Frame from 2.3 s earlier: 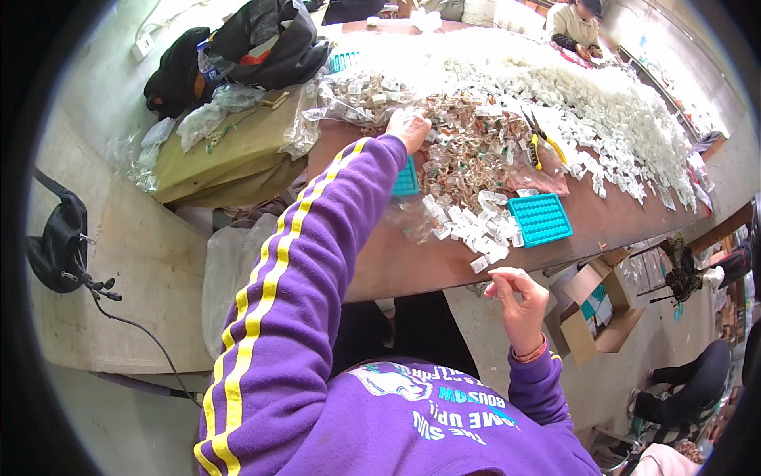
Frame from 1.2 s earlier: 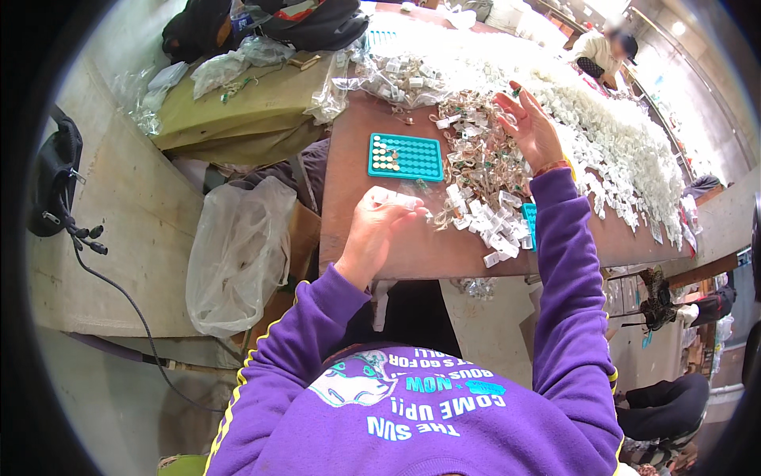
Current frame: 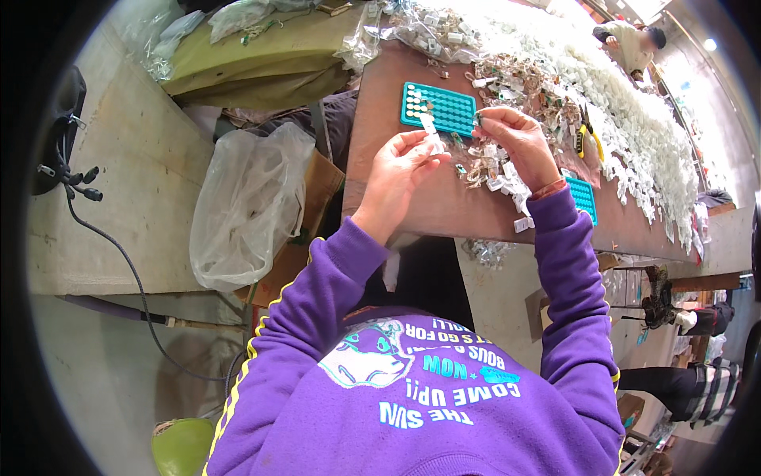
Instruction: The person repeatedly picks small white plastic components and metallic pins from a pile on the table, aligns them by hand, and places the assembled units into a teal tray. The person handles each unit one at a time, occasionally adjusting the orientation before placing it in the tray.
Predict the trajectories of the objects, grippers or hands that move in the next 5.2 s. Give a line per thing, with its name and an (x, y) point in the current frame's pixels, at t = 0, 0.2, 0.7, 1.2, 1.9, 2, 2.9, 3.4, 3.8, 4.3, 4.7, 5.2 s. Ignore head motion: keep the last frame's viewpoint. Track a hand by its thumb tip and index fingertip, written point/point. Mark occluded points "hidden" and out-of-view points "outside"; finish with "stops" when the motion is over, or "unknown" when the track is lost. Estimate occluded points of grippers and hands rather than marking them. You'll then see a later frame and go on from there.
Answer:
small white plastic battery case: (432, 134) (449, 129) (452, 134) (465, 140) (438, 125) (437, 123) (408, 127) (411, 135) (418, 134) stops
copper LED wire with small circuit board: (477, 149) (472, 153) (467, 173) (465, 177) (452, 169) (452, 168) (429, 165) (425, 178) stops
left hand: (426, 142)/(428, 135) (444, 137)/(440, 127) (453, 143)/(446, 136) (455, 150)/(452, 140) (438, 129)/(431, 126) (439, 129)/(431, 126) (399, 128)/(403, 126) (402, 140)/(405, 137) (407, 140)/(414, 135) (408, 139)/(414, 135) (406, 138)/(414, 134) (411, 142)/(418, 139)
right hand: (487, 121)/(481, 116) (485, 130)/(477, 126) (468, 144)/(461, 144) (462, 150)/(466, 148) (457, 148)/(453, 150) (456, 148)/(452, 150) (442, 146)/(436, 137) (429, 99)/(430, 96) (432, 97)/(432, 92) (429, 99)/(428, 94) (427, 102)/(427, 96) (432, 143)/(430, 136)

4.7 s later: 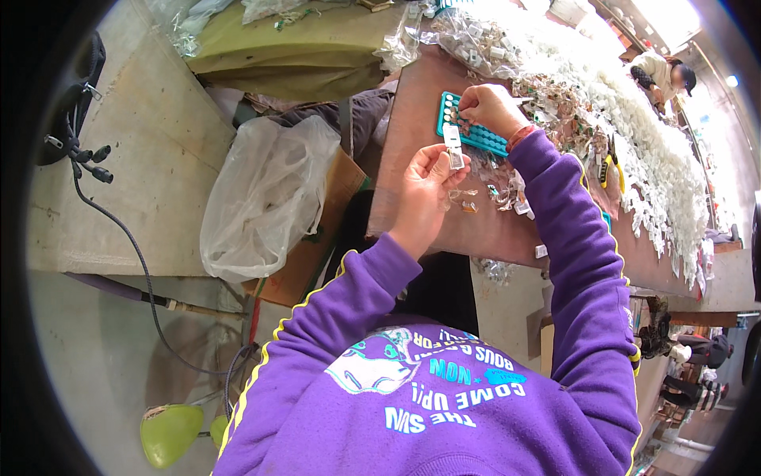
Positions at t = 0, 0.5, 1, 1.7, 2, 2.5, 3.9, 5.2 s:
small white plastic battery case: (454, 148) (457, 149) (461, 153) (456, 149) (455, 148) (455, 148) (457, 150) (480, 161)
left hand: (442, 152)/(450, 148) (446, 157)/(453, 154) (446, 156)/(454, 153) (444, 150)/(452, 149) (443, 151)/(450, 148) (442, 151)/(449, 148) (444, 152)/(454, 148) (461, 152)/(481, 156)
right hand: (462, 114)/(462, 108) (469, 161)/(468, 154) (474, 164)/(468, 154) (470, 126)/(467, 122) (473, 122)/(472, 117) (472, 123)/(471, 115) (480, 160)/(476, 131) (487, 177)/(481, 154)

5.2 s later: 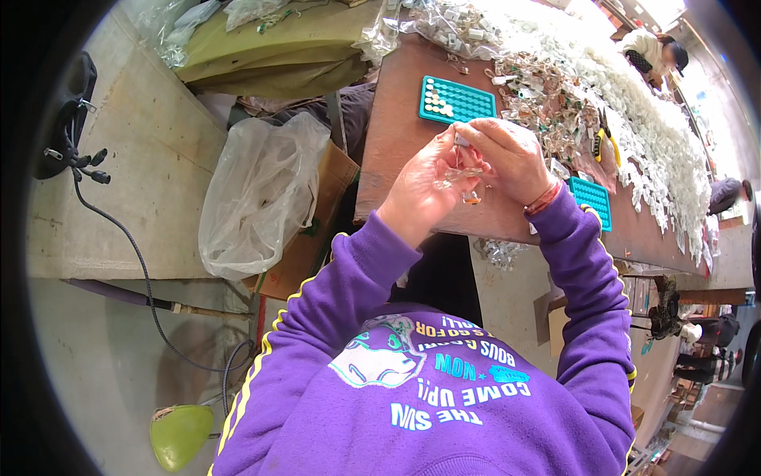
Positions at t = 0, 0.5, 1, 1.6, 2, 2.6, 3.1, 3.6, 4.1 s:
small white plastic battery case: (461, 137) (434, 137) (424, 136) (435, 141) (443, 142) (449, 145) (452, 152) (448, 147) (441, 143)
copper LED wire with small circuit board: (457, 177) (440, 172) (435, 178) (432, 178) (431, 181) (434, 180) (438, 187) (435, 184) (433, 180)
left hand: (442, 130)/(463, 132) (421, 134)/(425, 126) (409, 137)/(413, 124) (425, 138)/(430, 128) (429, 137)/(442, 129) (434, 139)/(446, 134) (445, 143)/(451, 137) (433, 137)/(448, 137) (430, 136)/(445, 135)
right hand: (470, 152)/(460, 130) (474, 133)/(471, 117) (451, 159)/(449, 152) (470, 124)/(466, 124) (462, 138)/(457, 133) (465, 145)/(443, 119) (458, 148)/(442, 126) (459, 144)/(461, 138) (451, 145)/(454, 136)

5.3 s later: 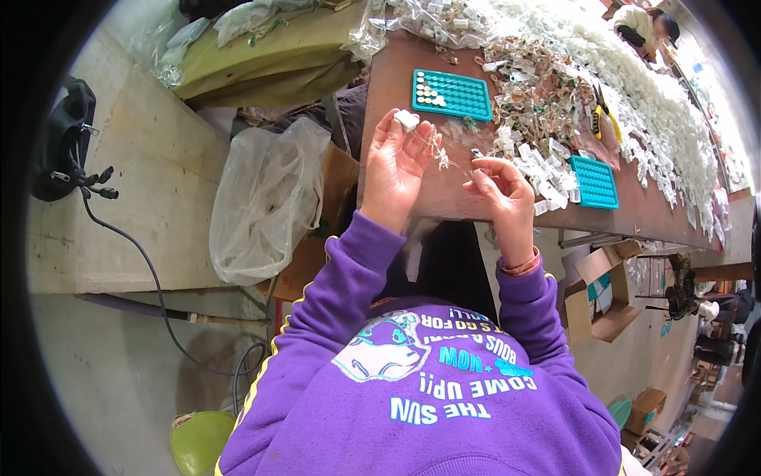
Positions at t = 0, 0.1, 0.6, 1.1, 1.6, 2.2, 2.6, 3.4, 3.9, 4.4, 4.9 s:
copper LED wire with small circuit board: (439, 152) (437, 144) (428, 136) hidden hidden hidden hidden hidden hidden hidden hidden
small white plastic battery case: hidden hidden hidden hidden hidden (464, 99) (420, 113) (429, 149) (456, 158) (455, 169) (473, 179)
copper LED wire with small circuit board: (474, 161) (474, 160) (471, 147) (440, 163) (443, 159) (462, 146) (460, 165) (484, 180) (475, 202) (477, 223) (466, 247)
left hand: (391, 121)/(395, 113) (394, 121)/(398, 111) (393, 116)/(394, 107) (529, 112)/(560, 96) (482, 63)/(484, 61) (443, 100)/(451, 95) (409, 123)/(415, 117) (415, 163)/(417, 151) (441, 166)/(447, 153) (453, 182)/(447, 172) (466, 186)/(462, 179)
right hand: (478, 175)/(475, 164) (486, 171)/(477, 160) (495, 173)/(487, 160) (465, 179)/(461, 165) (461, 175)/(471, 165) (488, 155)/(487, 143) (489, 155)/(483, 146) (496, 150)/(488, 142) (473, 169)/(467, 167) (466, 184)/(463, 184) (474, 184)/(468, 188)

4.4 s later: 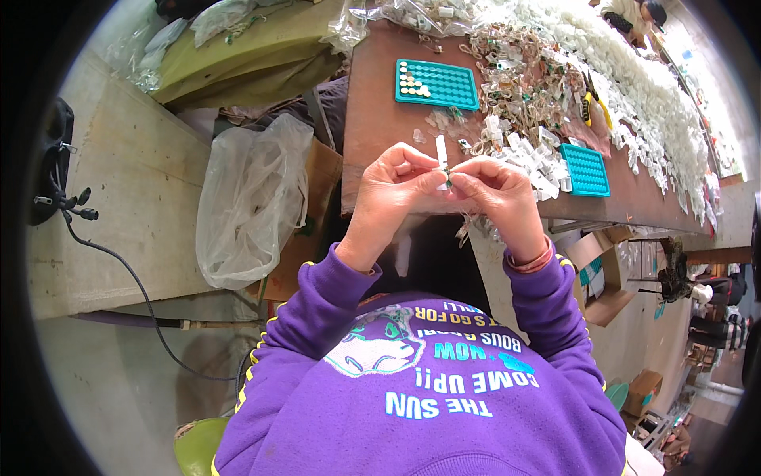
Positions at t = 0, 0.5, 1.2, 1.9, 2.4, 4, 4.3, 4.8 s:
small white plastic battery case: (442, 163) (462, 174) (437, 150) (407, 116) (407, 115) (424, 118) (410, 115) (411, 116)
copper LED wire with small circuit board: (467, 218) (456, 244) (443, 193) (432, 158) (429, 160) (431, 168) (428, 167) (425, 164)
left hand: (441, 176)/(434, 167) (455, 181)/(450, 174) (437, 163)/(429, 157) (392, 121)/(401, 119) (392, 120)/(402, 118) (407, 124)/(416, 121) (396, 122)/(406, 120) (393, 121)/(404, 117)
right hand: (454, 178)/(451, 178) (463, 178)/(456, 182) (452, 175)/(453, 177) (461, 107)/(462, 95) (427, 94)/(437, 93) (430, 123)/(423, 113) (429, 126)/(417, 113) (424, 91)/(427, 87)

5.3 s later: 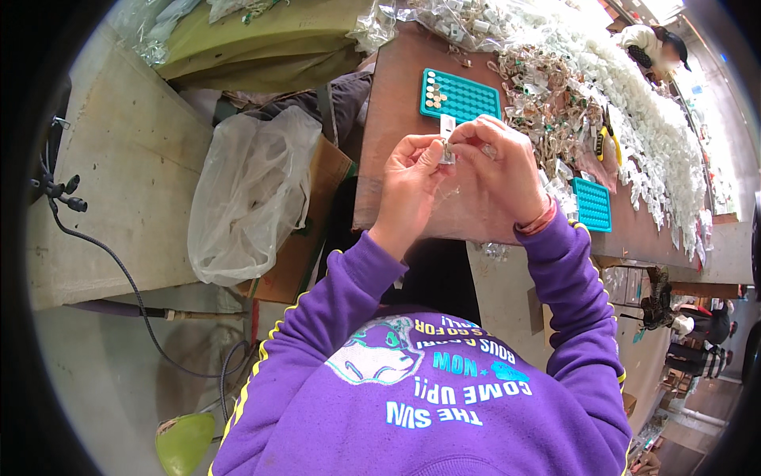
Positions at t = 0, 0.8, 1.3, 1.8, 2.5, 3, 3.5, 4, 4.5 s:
small white plastic battery case: (447, 140) (469, 164) (469, 168) (474, 175) (409, 139) (424, 148) (402, 139) (402, 136) (453, 154)
copper LED wire with small circuit board: (449, 195) (459, 211) (463, 211) (465, 213) (428, 179) (429, 190) (418, 185) (414, 178) (453, 192)
left hand: (431, 142)/(439, 139) (453, 153)/(470, 148) (450, 150)/(468, 145) (451, 170)/(469, 165) (390, 141)/(398, 124) (408, 146)/(415, 131) (383, 140)/(392, 130) (385, 136)/(397, 128) (432, 145)/(445, 137)
right hand: (456, 147)/(458, 138) (477, 155)/(479, 137) (471, 181)/(472, 151) (473, 190)/(474, 161) (449, 169)/(449, 161) (467, 159)/(466, 159) (469, 168)/(467, 157) (450, 240)/(451, 221) (490, 198)/(488, 192)

